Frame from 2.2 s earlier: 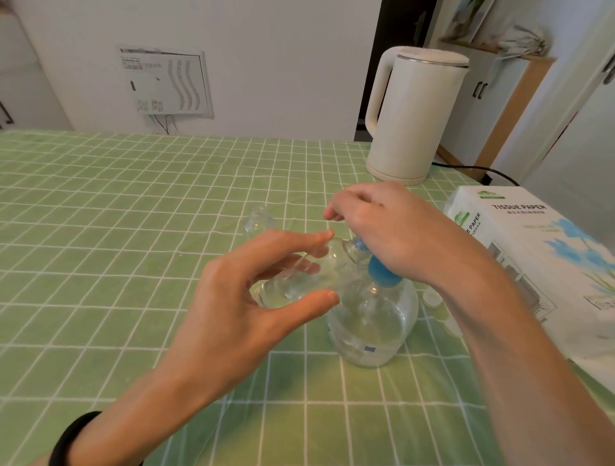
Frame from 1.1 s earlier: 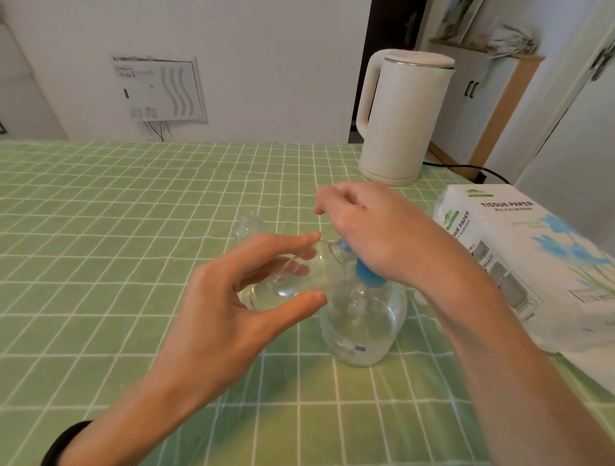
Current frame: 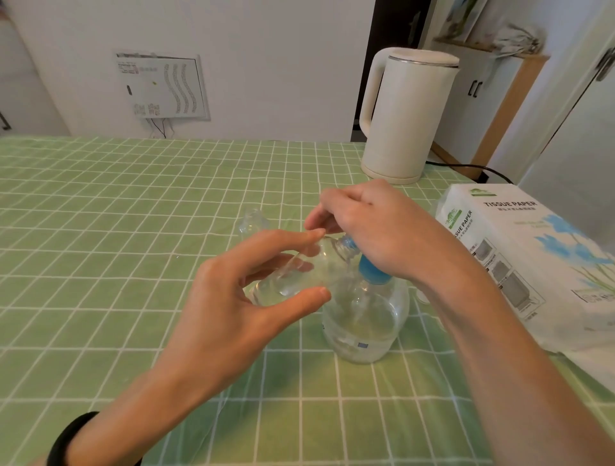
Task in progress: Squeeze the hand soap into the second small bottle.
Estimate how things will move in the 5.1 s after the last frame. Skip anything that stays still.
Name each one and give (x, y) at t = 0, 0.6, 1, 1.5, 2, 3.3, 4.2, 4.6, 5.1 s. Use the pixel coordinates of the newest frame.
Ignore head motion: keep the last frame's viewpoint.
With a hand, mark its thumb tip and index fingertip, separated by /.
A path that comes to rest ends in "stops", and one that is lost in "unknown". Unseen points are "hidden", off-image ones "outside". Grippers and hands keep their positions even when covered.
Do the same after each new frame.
small clear plastic bottle: (298, 275) (298, 273) (301, 275) (298, 273) (296, 269) (298, 273) (296, 268) (299, 269) (305, 254)
left hand: (326, 293)/(319, 232) (327, 293)/(320, 227) (332, 297)/(323, 233) (329, 293)/(321, 232) (327, 288)/(316, 228) (330, 292)/(319, 231) (322, 289)/(318, 226) (328, 289)/(320, 228) (328, 275)/(330, 221)
right hand: (324, 197)/(306, 236) (322, 199)/(319, 233) (331, 207)/(315, 237) (326, 210)/(306, 240) (327, 206)/(304, 229) (325, 209)/(305, 235) (323, 201)/(303, 231) (331, 209)/(303, 237) (325, 207)/(305, 229)

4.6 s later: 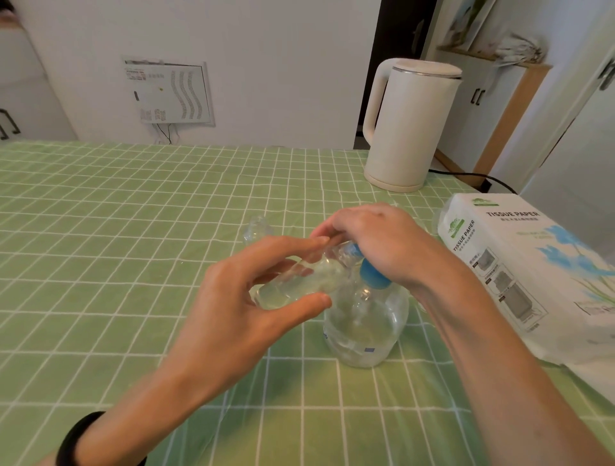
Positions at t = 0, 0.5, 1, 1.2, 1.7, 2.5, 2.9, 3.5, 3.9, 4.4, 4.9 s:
small clear plastic bottle: (303, 279) (308, 264) (304, 272) (303, 271) (306, 272) (304, 277) (306, 274) stops
left hand: (331, 299)/(324, 238) (331, 285)/(334, 232) (332, 293)/(332, 235) (331, 289)/(332, 230) (334, 295)/(330, 229) (333, 295)/(329, 235) (333, 295)/(330, 233) (334, 293)/(329, 232) (334, 298)/(330, 235) (335, 298)/(330, 236) (333, 291)/(331, 231)
right hand: (334, 219)/(307, 246) (329, 217)/(309, 239) (330, 222)/(307, 238) (332, 211)/(313, 238) (330, 215)/(308, 241) (332, 222)/(304, 235) (335, 194)/(310, 197) (339, 191)/(317, 172) (346, 195)/(350, 164) (346, 197)/(338, 208) (383, 221)/(344, 280)

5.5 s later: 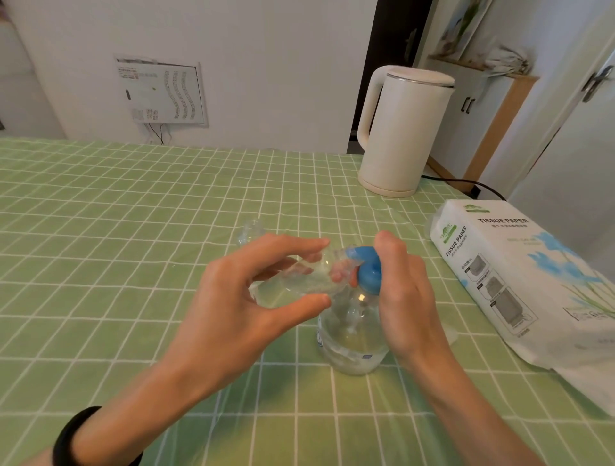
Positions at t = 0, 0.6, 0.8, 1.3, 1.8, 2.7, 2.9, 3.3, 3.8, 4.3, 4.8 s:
left hand: (330, 299)/(325, 237) (330, 298)/(321, 234) (323, 299)/(319, 235) (319, 299)/(320, 237) (325, 298)/(319, 237) (317, 300)/(316, 239) (317, 298)/(316, 238) (320, 300)/(316, 238) stops
right hand: (379, 230)/(350, 291) (385, 231)/(343, 286) (380, 228)/(336, 284) (384, 225)/(333, 283) (384, 227)/(342, 286) (387, 227)/(341, 288) (389, 226)/(344, 290) (393, 224)/(346, 289) (390, 228)/(345, 289) (389, 231)/(347, 292) (384, 235)/(354, 298)

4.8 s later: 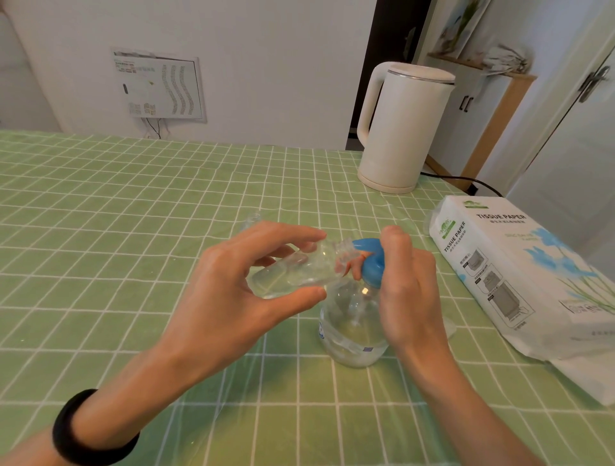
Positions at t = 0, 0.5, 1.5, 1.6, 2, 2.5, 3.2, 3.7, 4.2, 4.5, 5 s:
right hand: (386, 228)/(357, 289) (384, 230)/(357, 287) (384, 228)/(357, 285) (383, 231)/(352, 285) (398, 222)/(352, 281) (399, 218)/(348, 279) (392, 226)/(351, 278) (398, 218)/(345, 278) (399, 219)/(348, 278) (389, 226)/(351, 282) (384, 229)/(368, 288)

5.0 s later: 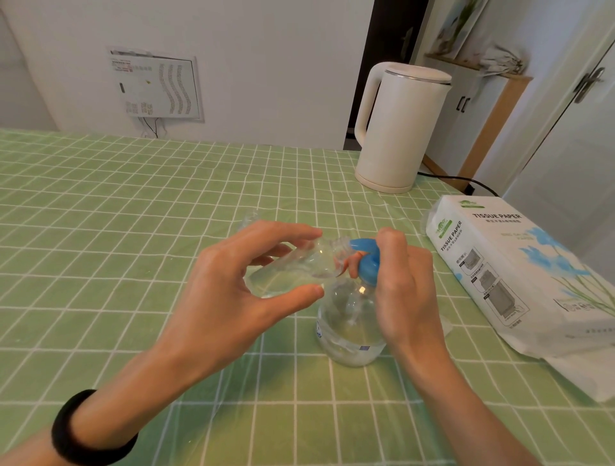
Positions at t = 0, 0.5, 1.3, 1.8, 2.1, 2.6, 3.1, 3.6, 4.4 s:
right hand: (380, 228)/(364, 286) (390, 224)/(350, 278) (383, 227)/(349, 282) (385, 228)/(350, 279) (398, 217)/(345, 278) (399, 219)/(345, 280) (391, 220)/(348, 282) (388, 223)/(349, 285) (398, 220)/(345, 280)

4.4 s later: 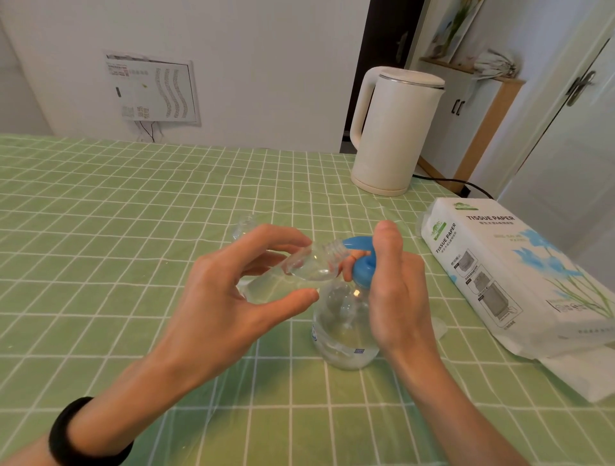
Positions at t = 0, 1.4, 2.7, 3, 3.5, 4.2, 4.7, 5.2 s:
left hand: (317, 294)/(308, 242) (318, 294)/(310, 241) (310, 285)/(314, 236) (312, 284)/(318, 235) (313, 283)/(318, 231) (317, 288)/(324, 235) (316, 287)/(322, 234) (315, 286)/(321, 230)
right hand: (391, 223)/(339, 283) (377, 229)/(345, 291) (376, 233)/(349, 289) (382, 219)/(338, 282) (366, 138)/(322, 217) (334, 202)/(312, 246) (330, 236)/(332, 257) (331, 226)/(325, 253)

